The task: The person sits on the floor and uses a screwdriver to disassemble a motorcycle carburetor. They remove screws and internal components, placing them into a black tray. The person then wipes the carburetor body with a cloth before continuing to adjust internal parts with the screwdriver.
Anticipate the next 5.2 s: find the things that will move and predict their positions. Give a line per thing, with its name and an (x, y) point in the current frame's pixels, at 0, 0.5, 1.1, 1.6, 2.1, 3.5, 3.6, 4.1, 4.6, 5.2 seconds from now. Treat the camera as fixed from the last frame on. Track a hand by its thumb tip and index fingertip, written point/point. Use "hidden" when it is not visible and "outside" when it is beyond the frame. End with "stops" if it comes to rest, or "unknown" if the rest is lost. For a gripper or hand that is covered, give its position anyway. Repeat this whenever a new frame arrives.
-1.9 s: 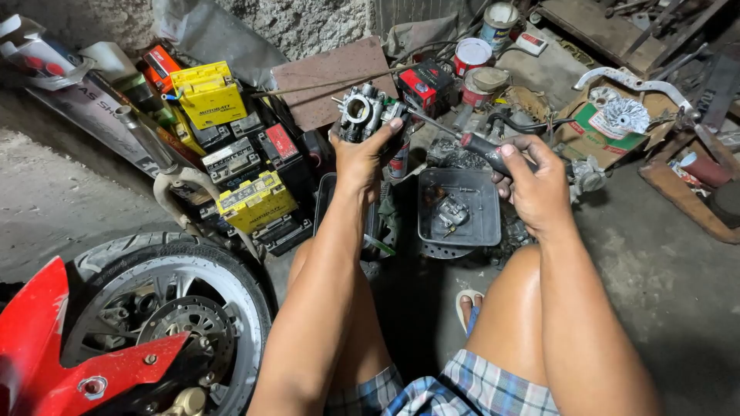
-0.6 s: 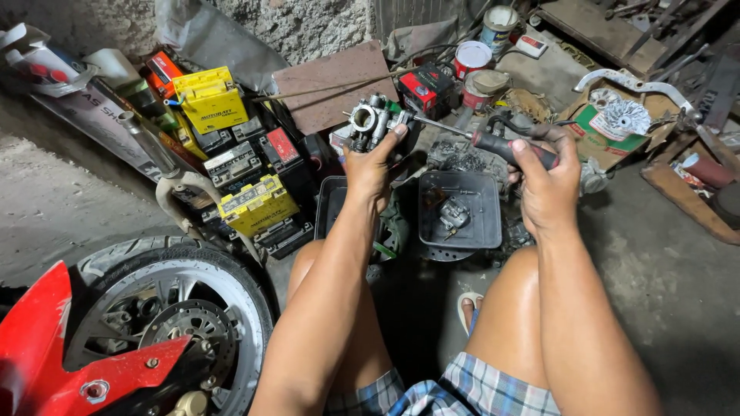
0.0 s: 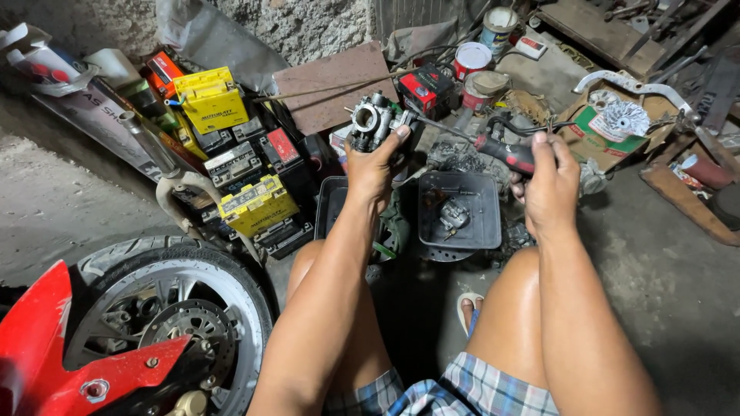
left hand: (412, 127)/(386, 123) (415, 124)/(374, 123) (410, 124)/(373, 120) (408, 126)/(375, 123) (405, 124)/(372, 122) (409, 119)/(379, 118) (409, 117)/(375, 118) (409, 121)/(371, 120) stops
right hand: (542, 132)/(528, 142) (536, 133)/(534, 140) (523, 140)/(542, 131) (544, 131)/(534, 134) (529, 136)/(527, 139) (531, 139)/(537, 133) (516, 145)/(533, 133) (530, 137)/(542, 128) (521, 141)/(534, 133) (532, 140)/(536, 133)

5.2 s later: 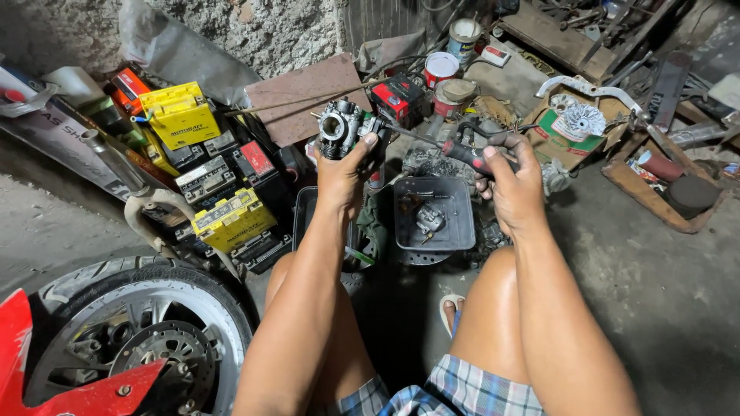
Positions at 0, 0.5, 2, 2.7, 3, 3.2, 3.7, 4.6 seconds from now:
right hand: (490, 147)/(494, 140) (485, 148)/(502, 135) (506, 143)/(494, 141) (484, 152)/(503, 137) (501, 142)/(496, 146) (481, 154)/(501, 135) (482, 153)/(499, 136) (488, 148)/(506, 133)

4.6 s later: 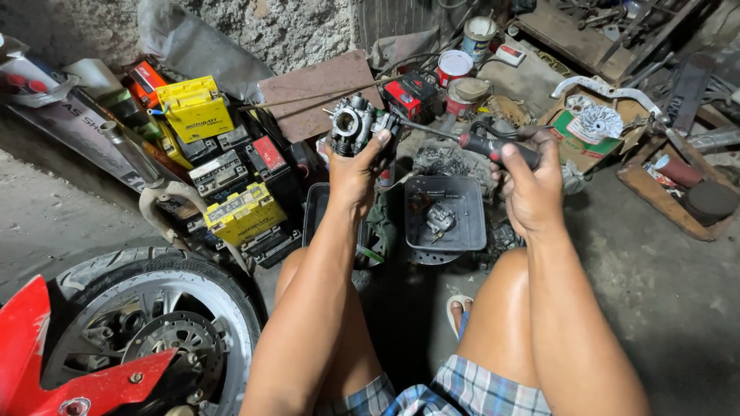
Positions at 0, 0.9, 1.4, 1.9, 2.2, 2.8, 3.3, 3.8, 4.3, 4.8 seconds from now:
right hand: (504, 146)/(523, 131) (503, 148)/(518, 136) (502, 150)/(520, 135) (517, 146)/(520, 137) (511, 147)/(521, 137) (524, 138)/(512, 146) (518, 141)/(509, 145) (503, 145)/(525, 130) (503, 148)/(524, 131) (531, 135)/(509, 141)

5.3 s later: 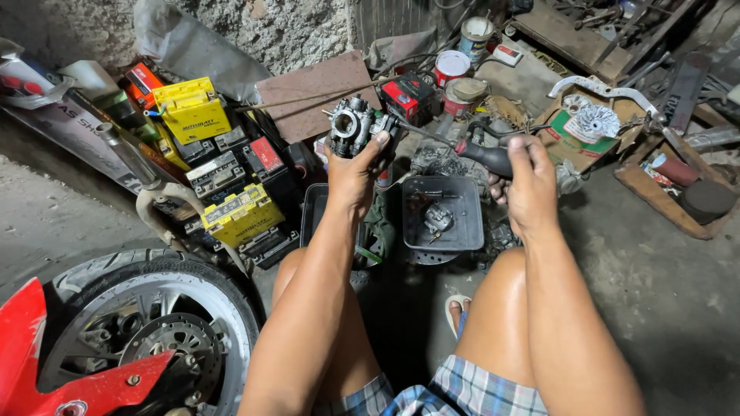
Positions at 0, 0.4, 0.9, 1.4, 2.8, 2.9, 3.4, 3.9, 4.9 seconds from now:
right hand: (517, 138)/(507, 141) (515, 140)/(507, 140) (503, 148)/(522, 135) (506, 147)/(519, 137) (522, 139)/(510, 142) (508, 141)/(517, 133) (496, 149)/(518, 130) (499, 150)/(520, 132) (504, 147)/(526, 128)

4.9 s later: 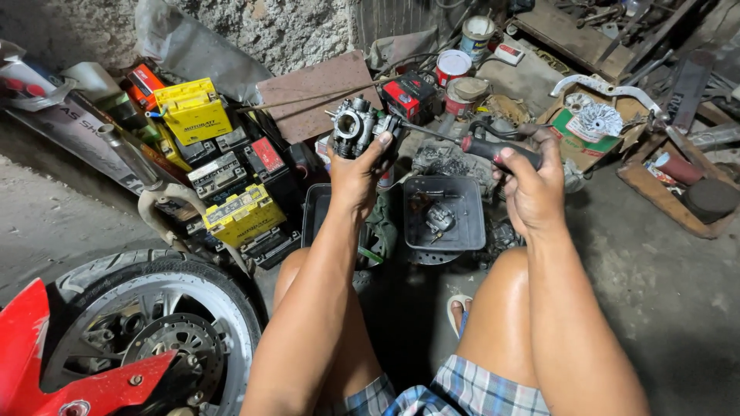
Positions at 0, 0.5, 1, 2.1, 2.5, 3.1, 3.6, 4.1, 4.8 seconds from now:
right hand: (504, 146)/(526, 127) (523, 140)/(524, 135) (530, 134)/(515, 136) (499, 147)/(513, 138) (498, 148)/(515, 131) (519, 138)/(506, 142) (515, 137)/(509, 133) (501, 142)/(512, 127) (519, 135)/(512, 135)

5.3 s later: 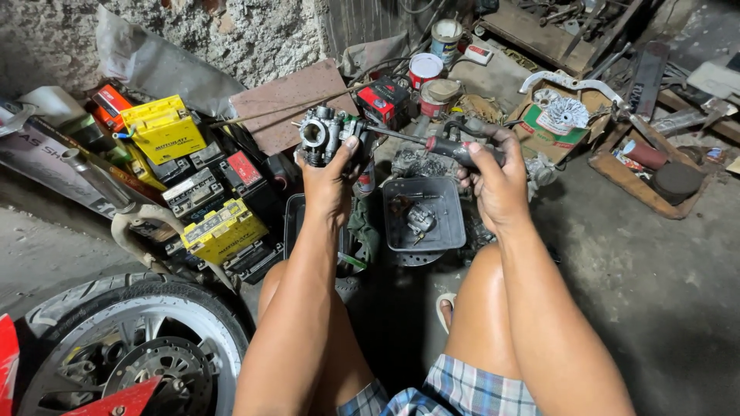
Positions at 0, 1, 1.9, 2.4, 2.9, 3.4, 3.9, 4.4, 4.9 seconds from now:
right hand: (473, 142)/(485, 129) (471, 142)/(482, 131) (483, 138)/(473, 142) (485, 138)/(477, 140) (475, 142)/(478, 135) (473, 143)/(484, 134) (487, 136)/(477, 142) (467, 152)/(483, 134) (486, 139)/(476, 143)

